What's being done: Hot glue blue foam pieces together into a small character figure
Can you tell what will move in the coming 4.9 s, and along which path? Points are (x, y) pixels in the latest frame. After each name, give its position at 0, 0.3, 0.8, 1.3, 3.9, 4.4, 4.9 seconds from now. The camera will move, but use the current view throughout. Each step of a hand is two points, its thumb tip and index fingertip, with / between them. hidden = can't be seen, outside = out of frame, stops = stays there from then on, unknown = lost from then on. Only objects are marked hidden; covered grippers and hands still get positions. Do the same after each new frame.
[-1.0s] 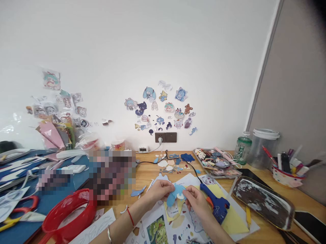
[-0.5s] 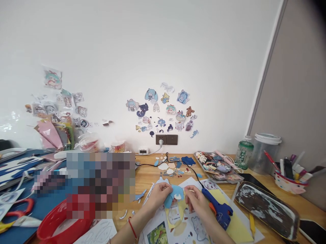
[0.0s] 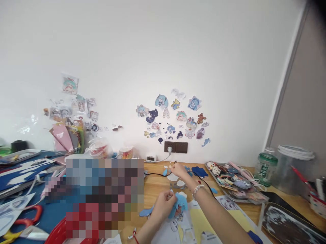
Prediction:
blue foam back-hair piece: (180, 201) (170, 197) (165, 190) (164, 190) (158, 185) stops
left hand: (178, 197)/(176, 199) (167, 194)/(167, 195) (164, 183)/(162, 188) (164, 180)/(165, 185) (157, 177)/(158, 182) stops
right hand: (171, 167)/(172, 165) (164, 167)/(167, 165) (164, 163)/(166, 161) (168, 167)/(170, 165) unknown

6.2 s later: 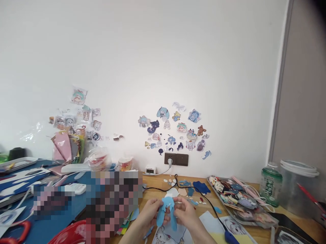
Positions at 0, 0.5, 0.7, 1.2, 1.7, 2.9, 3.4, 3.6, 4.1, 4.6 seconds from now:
blue foam back-hair piece: (168, 203) (169, 203) (171, 202) (169, 210) (173, 219) (172, 205) outside outside outside outside
blue foam bangs piece: (172, 203) (178, 206) (181, 201) (179, 211) (181, 220) (188, 208) outside outside outside outside
white foam face piece: (171, 196) (180, 202) (182, 199) (178, 206) (179, 214) (188, 206) outside outside outside outside
left hand: (166, 201)/(166, 204) (167, 198)/(163, 201) (169, 197)/(164, 201) (166, 203)/(167, 209) (170, 213)/(168, 222) (174, 207)/(175, 206) outside outside unknown
right hand: (174, 211)/(172, 201) (181, 207)/(177, 199) (185, 200)/(181, 196) (181, 221)/(178, 215) (184, 222)/(183, 218) (189, 215)/(188, 208) outside outside outside unknown

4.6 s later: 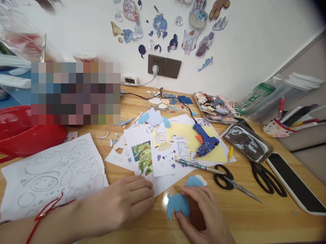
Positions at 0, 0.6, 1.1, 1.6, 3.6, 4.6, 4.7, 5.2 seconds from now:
blue foam back-hair piece: (178, 205) (179, 206) (179, 205) (178, 204) (177, 194) stops
blue foam bangs piece: (194, 182) (194, 182) (194, 182) (194, 182) (201, 179) (208, 209) (208, 209) (189, 200)
left hand: (150, 205)/(155, 206) (164, 192)/(162, 200) unknown
right hand: (182, 209)/(182, 190) (196, 203)/(193, 199) unknown

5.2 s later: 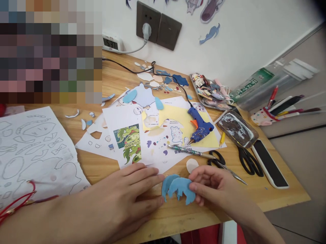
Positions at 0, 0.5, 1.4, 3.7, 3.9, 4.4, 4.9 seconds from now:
blue foam bangs piece: (182, 188) (175, 184) (173, 184) hidden (200, 195) (200, 195) hidden
white foam face piece: (192, 165) (192, 165) (192, 165) (192, 165) (193, 172) (174, 189) (173, 191)
right hand: (188, 184)/(191, 183) (179, 179)/(181, 179) (178, 176)/(175, 178) unknown

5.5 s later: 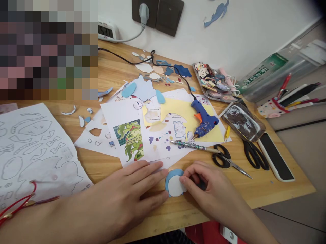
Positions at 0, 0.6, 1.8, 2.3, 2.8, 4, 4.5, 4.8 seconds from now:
blue foam bangs piece: hidden (204, 182) (179, 182) stops
left hand: (147, 200)/(171, 195) (151, 202)/(176, 191) (144, 194)/(172, 178) (148, 198)/(172, 187) (148, 202)/(171, 195) (149, 203)/(174, 195) (151, 202)/(173, 194) (149, 210)/(176, 199)
right hand: (185, 176)/(188, 185) (197, 190)/(193, 174) (181, 171)/(179, 161) (179, 170)/(173, 161) (178, 169)/(173, 161) (191, 184)/(179, 177) (198, 194)/(184, 188) (201, 194)/(185, 189)

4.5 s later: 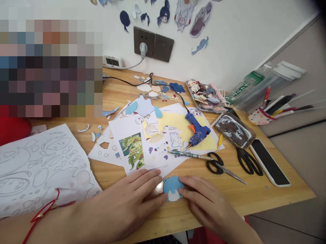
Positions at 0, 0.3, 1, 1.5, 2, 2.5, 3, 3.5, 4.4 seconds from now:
blue foam bangs piece: (173, 185) (174, 185) (177, 188) (176, 190) (176, 192) (206, 189) (218, 192) stops
blue hot glue gun: (197, 130) (197, 130) (197, 130) (197, 130) (197, 130) (197, 130) (195, 131) (224, 103) hidden
left hand: (151, 205)/(170, 197) (149, 212)/(172, 202) (149, 208)/(173, 195) (140, 209)/(173, 203) (148, 215)/(178, 203) (154, 220)/(178, 203) (152, 211)/(176, 205) (157, 210)/(177, 203) (151, 229)/(170, 214)
right hand: (193, 198)/(180, 193) (195, 197)/(180, 194) (193, 199)/(186, 182) (182, 204)/(177, 176) (180, 203)/(177, 181) (207, 178)/(204, 166) (209, 137)/(193, 132) (231, 112)/(219, 105) unknown

